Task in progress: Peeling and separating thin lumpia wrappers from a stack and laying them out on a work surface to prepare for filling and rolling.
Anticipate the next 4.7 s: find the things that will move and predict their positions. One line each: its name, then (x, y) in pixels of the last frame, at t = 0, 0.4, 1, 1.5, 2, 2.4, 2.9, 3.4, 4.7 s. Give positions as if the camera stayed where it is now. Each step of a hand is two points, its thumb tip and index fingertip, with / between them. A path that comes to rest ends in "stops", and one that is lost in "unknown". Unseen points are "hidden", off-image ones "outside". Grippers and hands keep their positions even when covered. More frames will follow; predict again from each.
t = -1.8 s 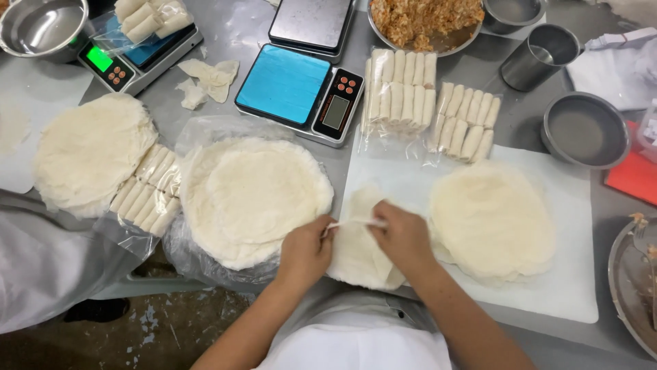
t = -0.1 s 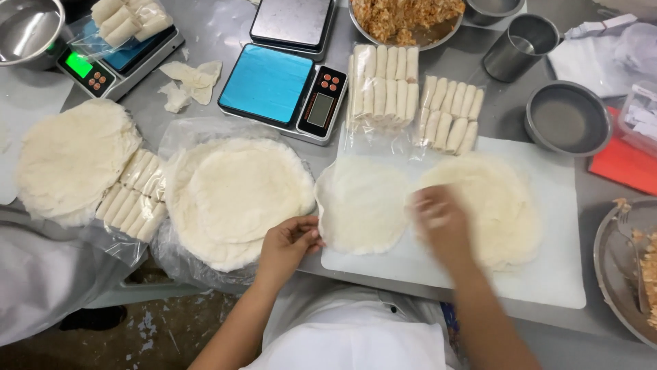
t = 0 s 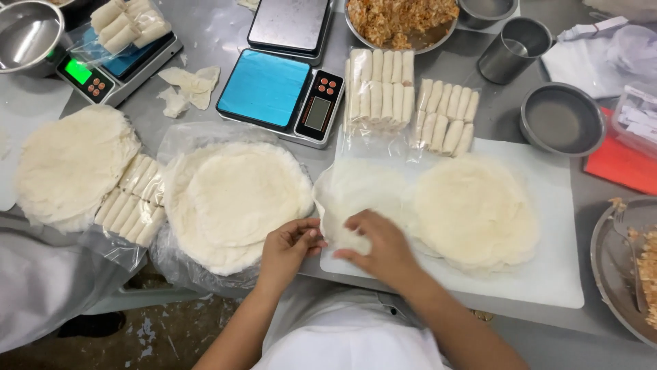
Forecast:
thin round lumpia wrapper: (361, 201) (359, 199) (360, 199) (356, 216) (350, 240) (348, 237) (352, 237) (401, 219) hidden
thin round lumpia wrapper: hidden hidden hidden hidden hidden hidden hidden (323, 224) (472, 214)
left hand: (316, 233)/(319, 223) (327, 241)/(325, 227) (328, 236)/(327, 227) (318, 240)/(323, 220) (318, 225)/(319, 221) (301, 217)/(303, 213) (326, 220)/(324, 213) (290, 210)/(295, 204) (296, 209)/(294, 194)
right hand: (343, 246)/(352, 224) (337, 233)/(335, 234) (345, 228)/(347, 231) (348, 228)/(342, 225) (361, 224)/(350, 209) (370, 212)/(374, 214) (365, 220)/(370, 211) (430, 206)/(440, 201) (494, 200)/(510, 182)

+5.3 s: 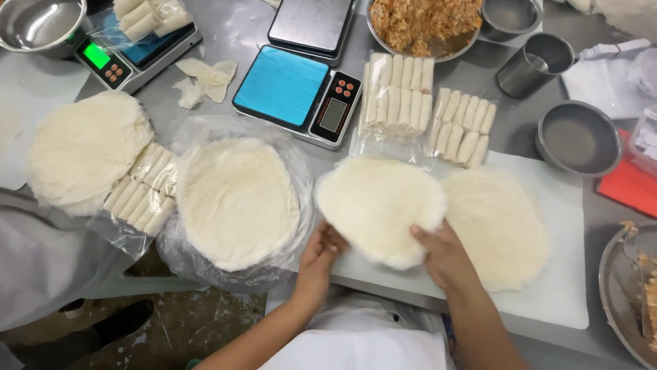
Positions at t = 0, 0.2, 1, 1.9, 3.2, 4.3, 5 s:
small stack of lumpia wrappers: (380, 209) (371, 213) (373, 212) (369, 252) (383, 261) (369, 228) (372, 267)
thin round lumpia wrapper: hidden hidden (373, 212) (372, 233) (406, 242) (488, 226) (488, 226)
left hand: (334, 247)/(331, 219) (343, 254)/(348, 226) (361, 255)/(346, 219) (333, 244)/(340, 214) (347, 232)/(352, 213) (339, 227)/(335, 205) (347, 245)/(346, 229)
right hand: (412, 227)/(418, 200) (394, 253)/(411, 234) (367, 253)/(363, 258) (365, 237)/(367, 234) (440, 220)/(446, 227) (470, 212)/(464, 203) (372, 214)/(382, 211)

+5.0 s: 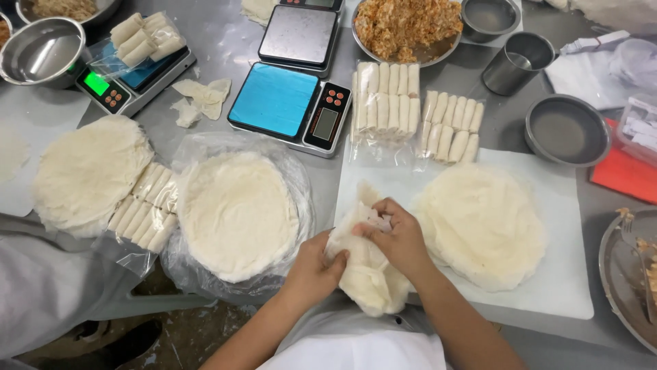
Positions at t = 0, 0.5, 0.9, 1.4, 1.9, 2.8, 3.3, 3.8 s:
small stack of lumpia wrappers: (372, 270) (378, 277) (378, 275) (377, 276) (364, 220) (367, 230) (375, 258) (378, 265)
thin round lumpia wrapper: (368, 244) (373, 251) (379, 253) (384, 254) (553, 253) (473, 211) stops
thin round lumpia wrapper: hidden hidden hidden hidden hidden (359, 228) (370, 240) (382, 247)
left hand: (346, 250)/(345, 234) (350, 249)/(354, 226) (355, 256)/(368, 233) (359, 252)/(369, 236) (328, 214)/(326, 191) (338, 251)/(335, 217) (342, 249)/(353, 221) (357, 248)/(369, 224)
right hand: (369, 217)/(379, 214) (389, 208)/(399, 214) (390, 209)/(402, 223) (401, 210)/(401, 215) (603, 231)/(613, 237) (365, 229)/(366, 227) (368, 230)/(380, 226) (408, 211)/(415, 209)

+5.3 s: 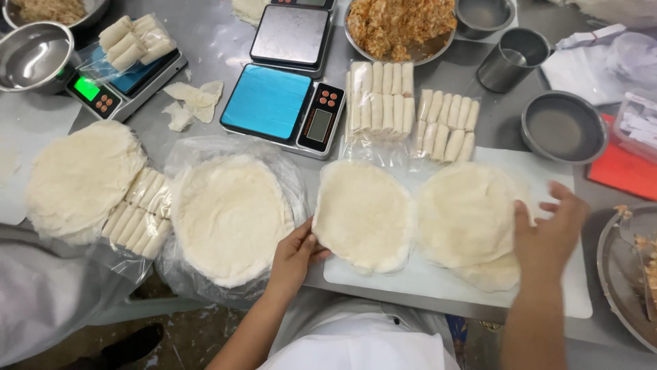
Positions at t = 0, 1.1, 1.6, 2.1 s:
thin round lumpia wrapper: hidden (363, 206) (360, 208) (355, 226)
left hand: (314, 235)/(316, 215) (328, 228)/(325, 217) (329, 234)/(324, 217) (320, 245)/(333, 207)
right hand: (511, 206)/(540, 189) (337, 228)/(338, 226) (340, 228)/(343, 230) (371, 218)/(354, 203)

